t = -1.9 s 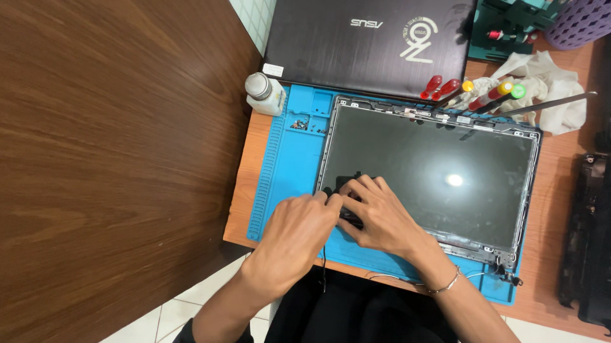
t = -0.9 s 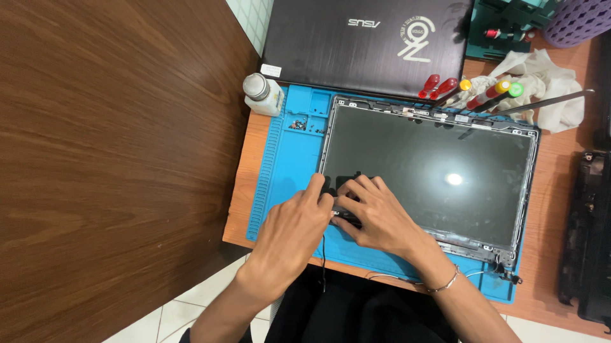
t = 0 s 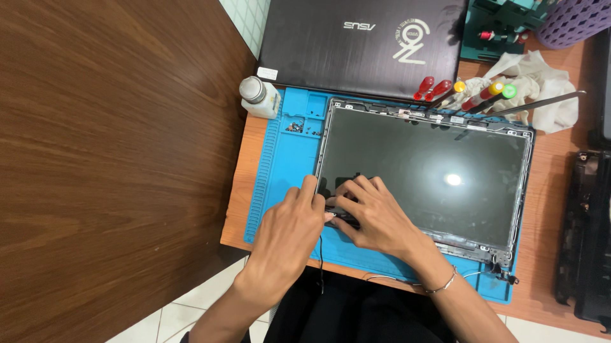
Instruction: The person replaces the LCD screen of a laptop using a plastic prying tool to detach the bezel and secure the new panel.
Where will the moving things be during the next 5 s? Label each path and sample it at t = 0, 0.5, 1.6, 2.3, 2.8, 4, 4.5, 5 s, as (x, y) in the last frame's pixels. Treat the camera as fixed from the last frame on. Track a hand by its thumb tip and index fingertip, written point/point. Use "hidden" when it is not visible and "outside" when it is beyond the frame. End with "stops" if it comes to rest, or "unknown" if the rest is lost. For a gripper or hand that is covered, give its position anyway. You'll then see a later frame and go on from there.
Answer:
green-handled precision screwdriver: hidden hidden hidden hidden (305, 209) (292, 125) (287, 136) (296, 195)
left hand: (327, 215)/(309, 214) (318, 213)/(306, 217) (306, 234)/(313, 226) (315, 218)/(301, 219) (306, 213)/(293, 217) (283, 140)/(284, 124) (278, 151)/(279, 135) (291, 201)/(283, 202)
right hand: (335, 224)/(334, 207) (334, 223)/(333, 206) (336, 222)/(335, 206) (335, 219)/(332, 205) (341, 208)/(334, 193) (331, 130)/(318, 110) (330, 128)/(320, 109) (329, 197)/(320, 181)

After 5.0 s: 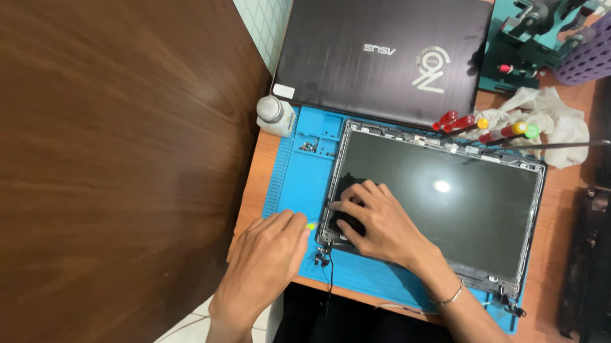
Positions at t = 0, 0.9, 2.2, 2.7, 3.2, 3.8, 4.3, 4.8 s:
left hand: (307, 233)/(297, 233) (315, 249)/(322, 239) (320, 244)/(316, 244) (313, 251)/(316, 246) (316, 251)/(316, 246) (316, 249)/(316, 245) (311, 248)/(310, 240) (316, 246)/(316, 245)
right hand: (341, 226)/(332, 209) (340, 254)/(344, 241) (341, 254)/(348, 244) (341, 254)/(348, 243) (344, 250)/(348, 245) stops

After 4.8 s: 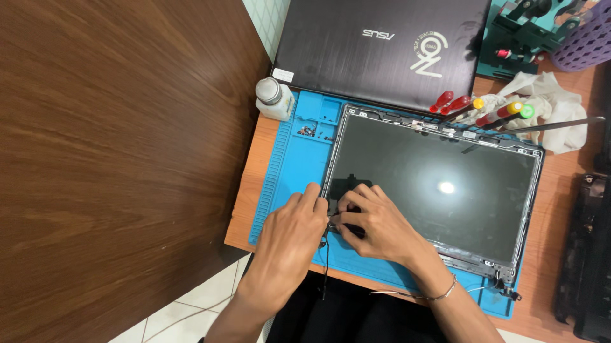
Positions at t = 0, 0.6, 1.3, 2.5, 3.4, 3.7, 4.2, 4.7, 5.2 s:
green-handled precision screwdriver: hidden hidden hidden hidden hidden hidden (309, 217) (304, 200) (310, 135)
left hand: (312, 222)/(312, 221) (316, 229)/(327, 221) (312, 236)/(336, 200) (317, 226)/(327, 218) (309, 231)/(316, 218) (321, 221)/(306, 230) (308, 221)/(301, 224) (298, 207)/(302, 200) (298, 151)/(307, 129)
right hand: (342, 230)/(345, 227) (342, 230)/(344, 225) (342, 230)/(342, 223) (342, 231)/(343, 225) (341, 230)/(344, 227) (341, 229)/(345, 227) (341, 227)/(344, 223) (344, 201)/(340, 189) (346, 146)/(348, 114)

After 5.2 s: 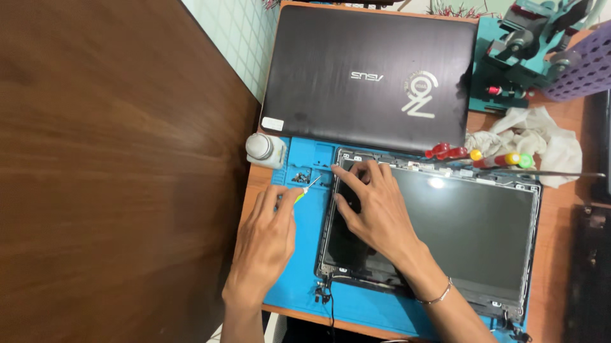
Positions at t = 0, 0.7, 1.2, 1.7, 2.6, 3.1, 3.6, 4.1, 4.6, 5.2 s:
green-handled precision screwdriver: (301, 195) (299, 182) (310, 198) (378, 223) (495, 239) (506, 255) (501, 254) (523, 252) (557, 228) (557, 219)
laptop lid with exposed LCD panel: (429, 233) (429, 233) (429, 233) (429, 233) (429, 233) (429, 233) (424, 239) (404, 251) stops
left hand: (291, 213)/(297, 190) (292, 197)/(296, 175) (302, 205)/(301, 195) (386, 231)/(378, 216) (501, 233)/(493, 223) (513, 244)/(503, 237) (511, 238)/(497, 234) (531, 237)/(518, 231) (558, 225)/(552, 217) (556, 216)/(551, 206)
right hand: (338, 200)/(336, 168) (327, 181)/(325, 161) (351, 197)/(354, 170) (412, 226)/(420, 199) (506, 249)/(540, 224) (526, 252)/(544, 231) (522, 252)/(536, 234) (504, 274)/(517, 262) (516, 258)/(520, 260) (528, 234)/(533, 222)

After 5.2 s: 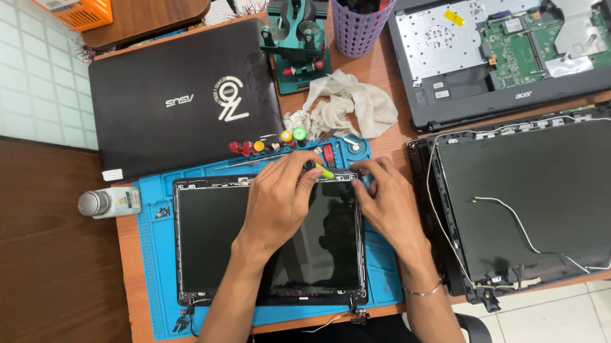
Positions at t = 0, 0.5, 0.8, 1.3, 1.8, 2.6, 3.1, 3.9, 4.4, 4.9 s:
left hand: (320, 168)/(316, 161) (327, 165)/(321, 160) (335, 166)/(328, 159) (362, 176)/(350, 168) (356, 163)/(338, 170) (343, 176)/(345, 168) (341, 177)/(345, 166) (337, 183)/(347, 164) (340, 181)/(346, 166) (342, 182)/(350, 169)

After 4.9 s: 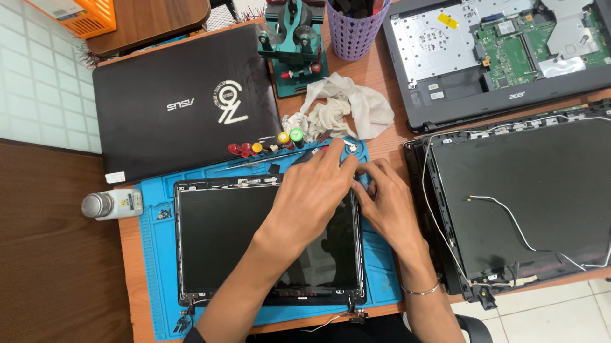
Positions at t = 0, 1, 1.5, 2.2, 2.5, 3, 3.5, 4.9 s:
left hand: (335, 181)/(342, 168) (323, 182)/(333, 166) (321, 183)/(330, 169) (330, 184)/(334, 171) (331, 189)/(335, 172) (331, 186)/(334, 175) (329, 182)/(329, 172) (337, 184)/(321, 175)

